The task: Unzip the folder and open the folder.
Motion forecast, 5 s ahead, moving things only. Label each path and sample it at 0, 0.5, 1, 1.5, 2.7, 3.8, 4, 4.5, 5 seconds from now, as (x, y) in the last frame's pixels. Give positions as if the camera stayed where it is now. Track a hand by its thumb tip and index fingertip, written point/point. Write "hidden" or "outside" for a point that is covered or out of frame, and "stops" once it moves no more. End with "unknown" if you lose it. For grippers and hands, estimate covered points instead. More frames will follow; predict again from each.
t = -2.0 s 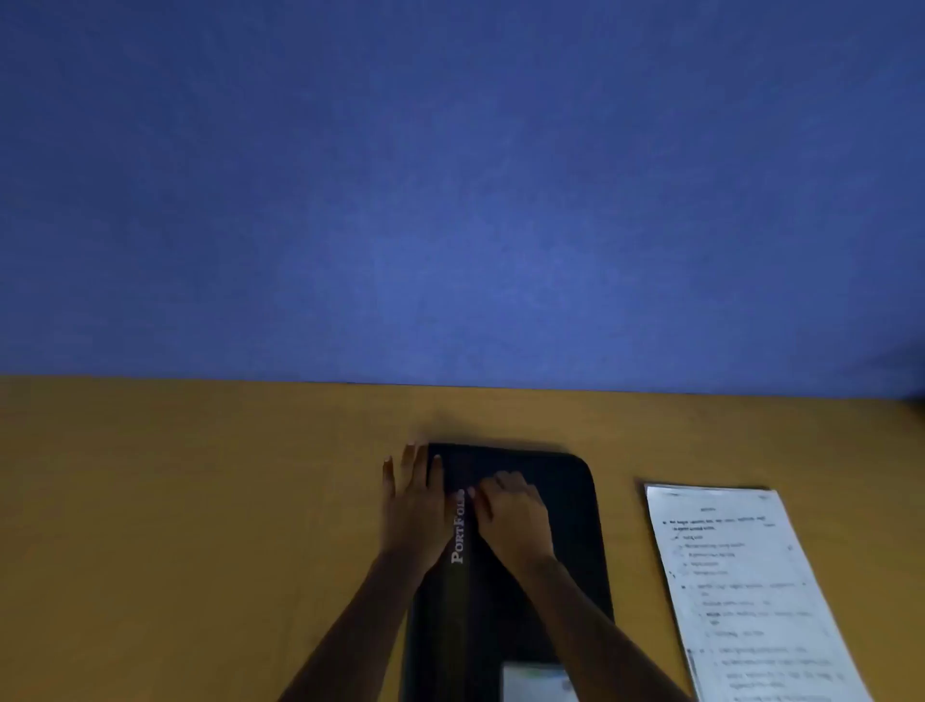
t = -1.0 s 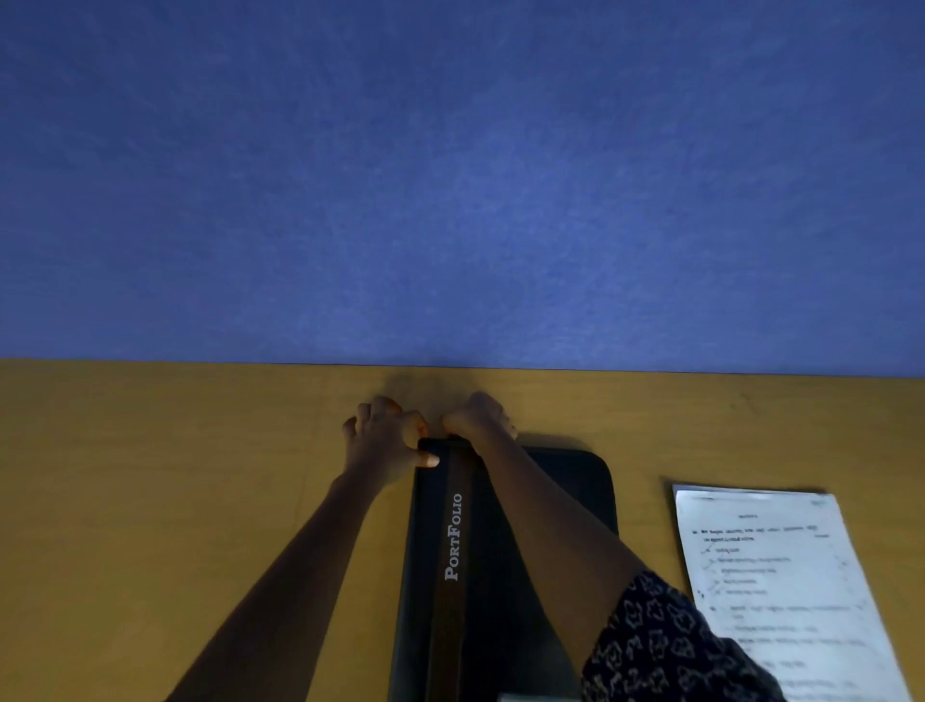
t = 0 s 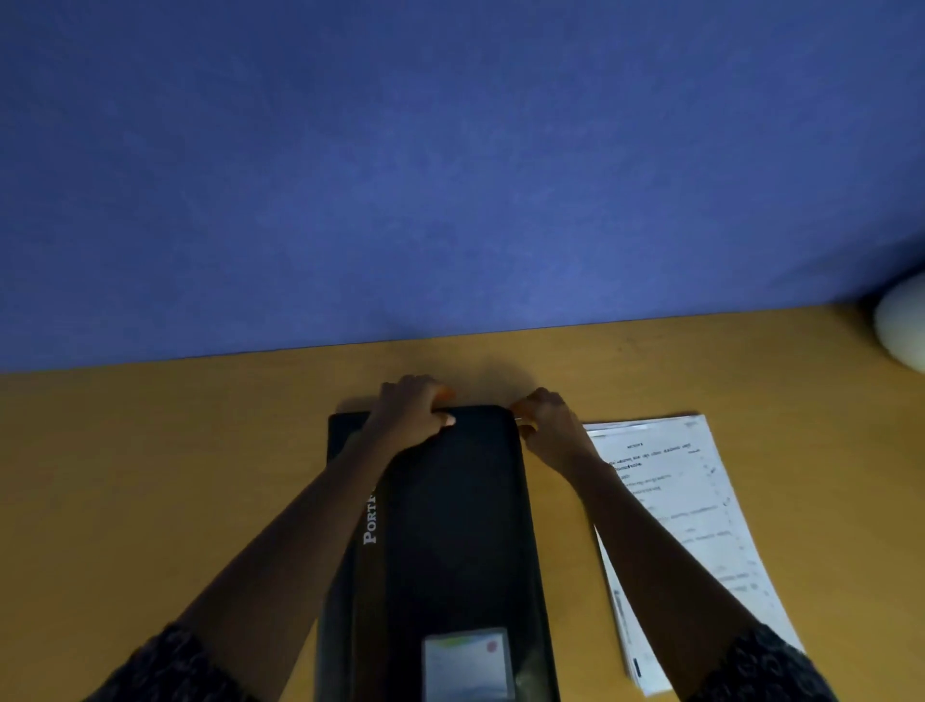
black zippered portfolio folder: (437, 557) (440, 560) (440, 585) (434, 576) (423, 607) (415, 635) (414, 649) (400, 674) outside
left hand: (454, 419)/(450, 393) (473, 412)/(470, 400) (492, 460)/(504, 423) (538, 699)/(562, 672) outside outside outside outside outside
right hand: (530, 427)/(512, 413) (539, 477)/(534, 465) (549, 634)/(547, 619) outside outside outside outside outside outside

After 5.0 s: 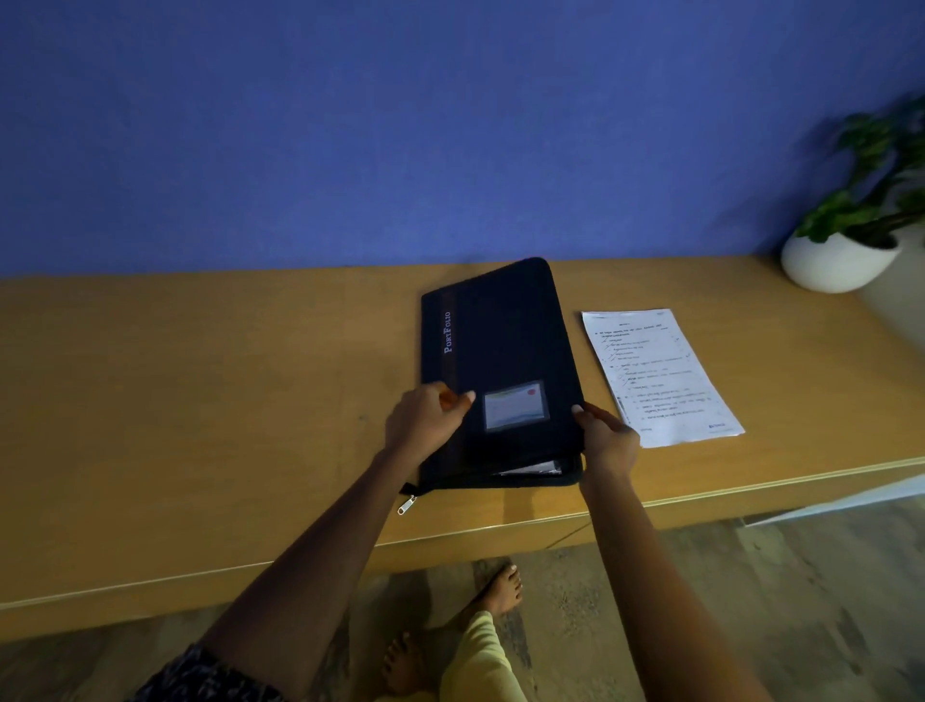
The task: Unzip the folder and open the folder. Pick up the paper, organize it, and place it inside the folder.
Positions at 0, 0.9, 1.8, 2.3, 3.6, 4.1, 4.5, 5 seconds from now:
black zippered portfolio folder: (499, 373) (417, 390) stops
left hand: (475, 393)/(456, 411) (315, 346)/(318, 341) (265, 432)/(244, 439) (270, 438)/(237, 421) (559, 383)/(545, 350) (622, 384)/(606, 378) (634, 388)/(608, 378) (634, 389)/(608, 376)
right hand: (577, 411)/(581, 408) (466, 417)/(475, 397) (528, 457)/(558, 428) (527, 455)/(544, 416) (643, 398)/(646, 378) (708, 384)/(725, 376) (696, 388)/(716, 382) (706, 389)/(700, 385)

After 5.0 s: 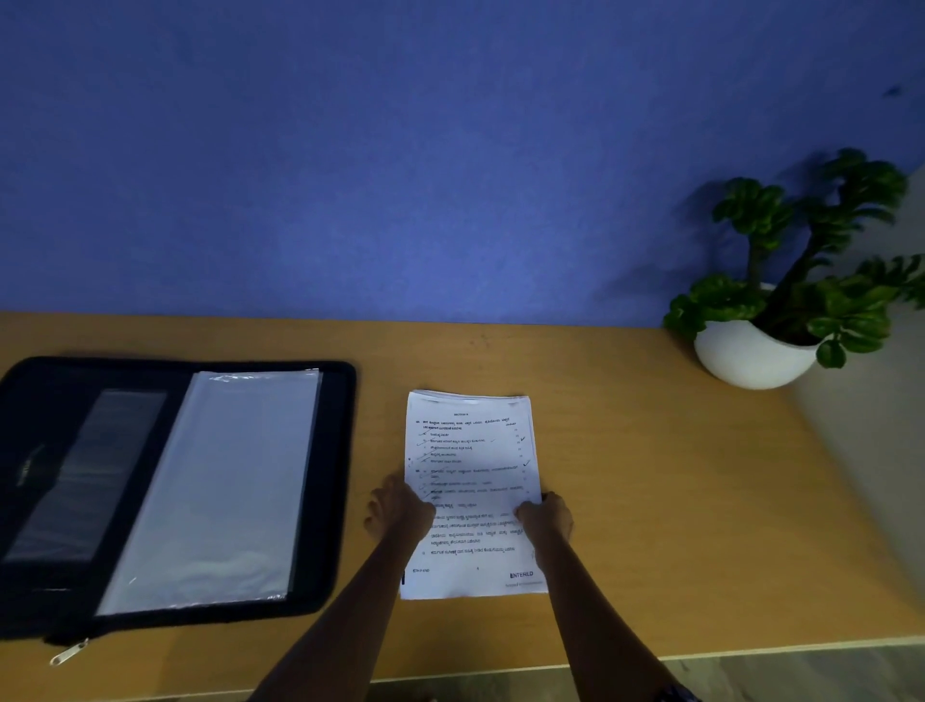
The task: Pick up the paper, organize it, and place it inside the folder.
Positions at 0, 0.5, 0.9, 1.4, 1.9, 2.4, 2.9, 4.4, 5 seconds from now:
stack of printed papers: (471, 489) (475, 487) (466, 446) (478, 453) (484, 445) (487, 452) (481, 447) (489, 473) (496, 477)
left hand: (421, 508)/(403, 483) (425, 505)/(413, 478) (412, 481)/(408, 451) (410, 475)/(415, 445) (409, 465)/(403, 432) (408, 454)/(411, 428) (408, 436)/(409, 437) (379, 443)/(388, 443) (386, 467)/(394, 460)
right hand: (522, 514)/(525, 504) (521, 510)/(522, 497) (510, 480)/(507, 456) (527, 478)/(525, 453) (533, 479)/(544, 451) (544, 470)/(550, 441) (548, 464)/(540, 461) (572, 497)/(562, 476) (571, 516)/(565, 493)

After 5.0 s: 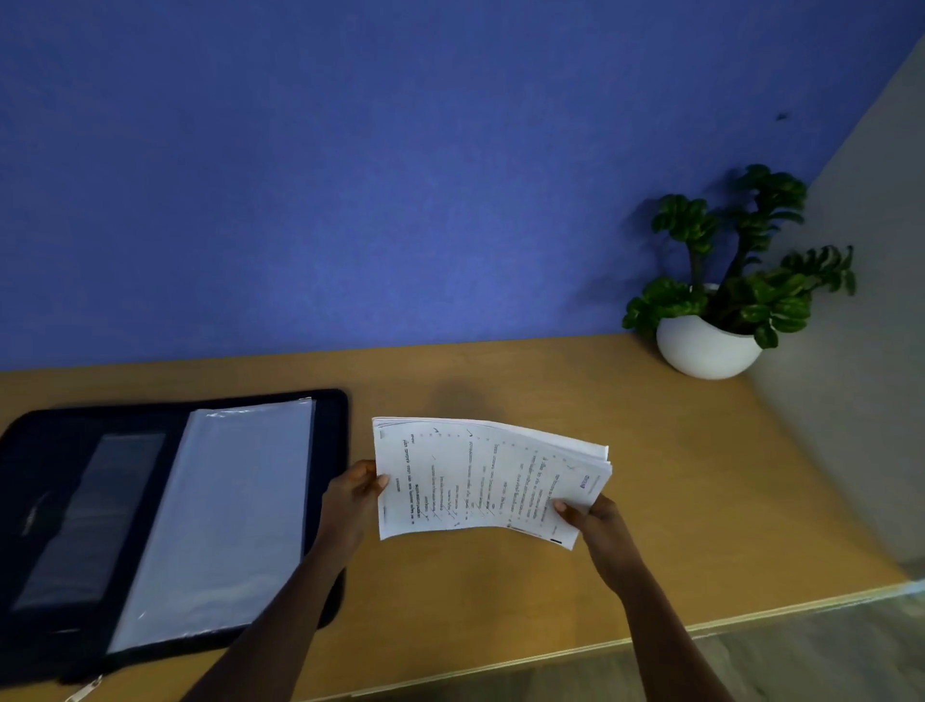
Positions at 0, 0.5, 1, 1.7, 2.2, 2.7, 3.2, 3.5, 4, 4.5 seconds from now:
black zippered portfolio folder: (150, 524) (150, 524) (150, 524) (150, 524) (143, 523) (133, 524) (128, 522) (130, 519) (134, 516) (154, 510)
stack of printed papers: (487, 478) (487, 478) (462, 481) (496, 470) (498, 477) (461, 497) (413, 526) (392, 530) (401, 539) (426, 516)
left hand: (384, 478)/(391, 470) (383, 480)/(390, 468) (366, 474)/(360, 469) (325, 493)/(320, 491) (337, 524)/(323, 492) (313, 590)/(314, 553) outside/(226, 665) outside (139, 684)/(130, 677) (242, 614)/(222, 600)
right hand: (558, 506)/(551, 485) (562, 510)/(554, 499) (545, 487)/(535, 480) (568, 492)/(560, 487) (561, 513)/(559, 506) (513, 551)/(514, 543) (442, 596)/(453, 583) (415, 606)/(429, 592) (433, 619)/(446, 605) (472, 571)/(478, 561)

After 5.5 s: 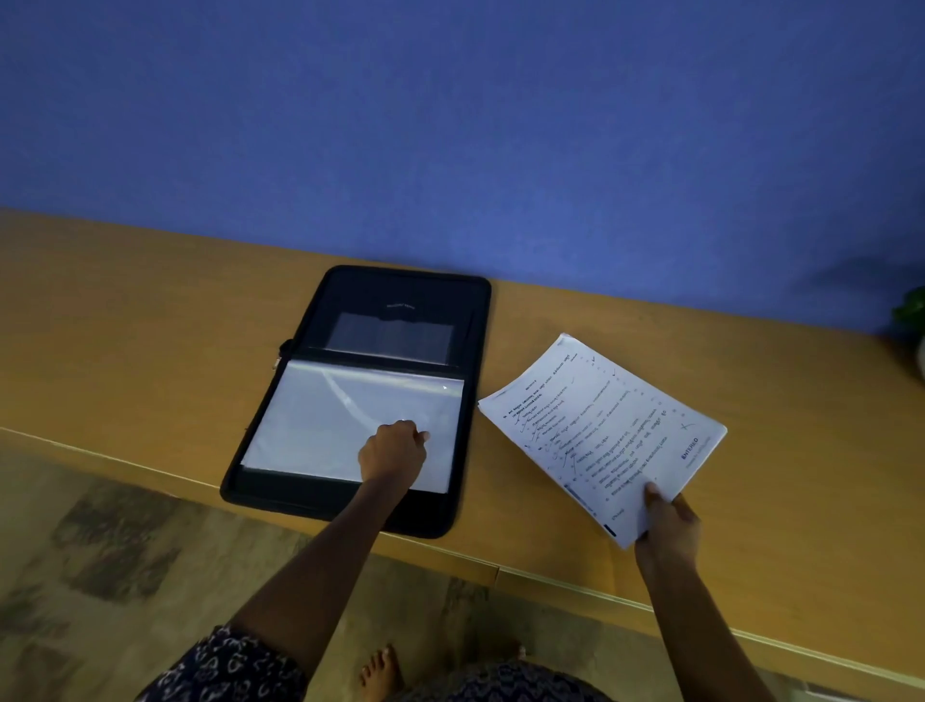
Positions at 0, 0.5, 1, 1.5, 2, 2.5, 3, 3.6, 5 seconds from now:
stack of printed papers: (601, 431) (603, 437) (600, 434) (525, 422) (518, 441) (520, 475) (519, 467) (520, 447) (514, 454)
left hand: (423, 432)/(408, 445) (412, 452)/(417, 439) (418, 455)/(404, 425) (426, 454)/(406, 413) (431, 476)/(431, 437) (452, 434)/(428, 419) (438, 405)/(445, 390) (447, 392)/(453, 366) (452, 423)/(444, 378)
right hand: (647, 488)/(647, 481) (645, 493)/(644, 484) (647, 488)/(645, 477) (587, 453)/(582, 445) (570, 489)/(562, 481) (573, 518)/(567, 511) (584, 503)/(578, 494) (588, 472)/(579, 467) (574, 480)/(570, 467)

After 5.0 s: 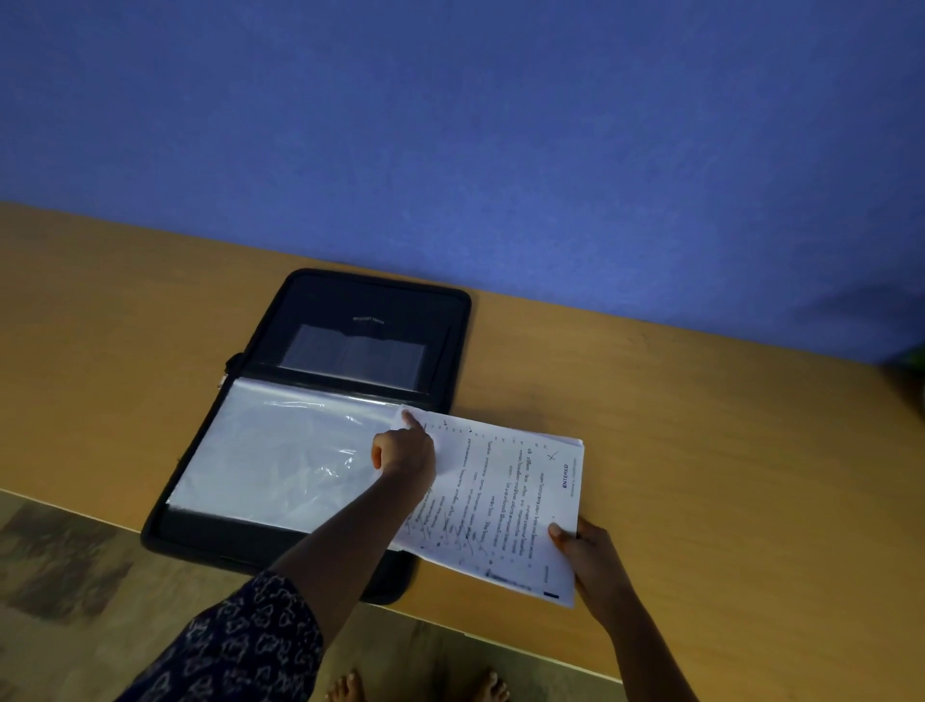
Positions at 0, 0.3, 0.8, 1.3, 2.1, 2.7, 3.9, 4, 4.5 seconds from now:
black zippered portfolio folder: (330, 402) (327, 399) (330, 404) (323, 416) (318, 421) (309, 422) (303, 423) stops
stack of printed papers: (486, 499) (486, 501) (487, 501) (473, 508) (381, 493) (375, 495) (275, 468) stops
left hand: (417, 459)/(410, 407) (413, 455)/(407, 398) (388, 517)/(375, 472) (361, 555)/(361, 552) (353, 572)/(352, 574) (352, 569)/(355, 574) (362, 568)/(353, 564) (363, 568)/(356, 564) (366, 574)/(358, 555)
right hand: (552, 532)/(548, 513) (555, 535)/(550, 515) (553, 538)/(547, 522) (541, 548)/(540, 535) (446, 528)/(441, 512) (464, 541)/(463, 535) (370, 522)/(379, 506) (370, 522)/(377, 507) (375, 541)/(367, 539)

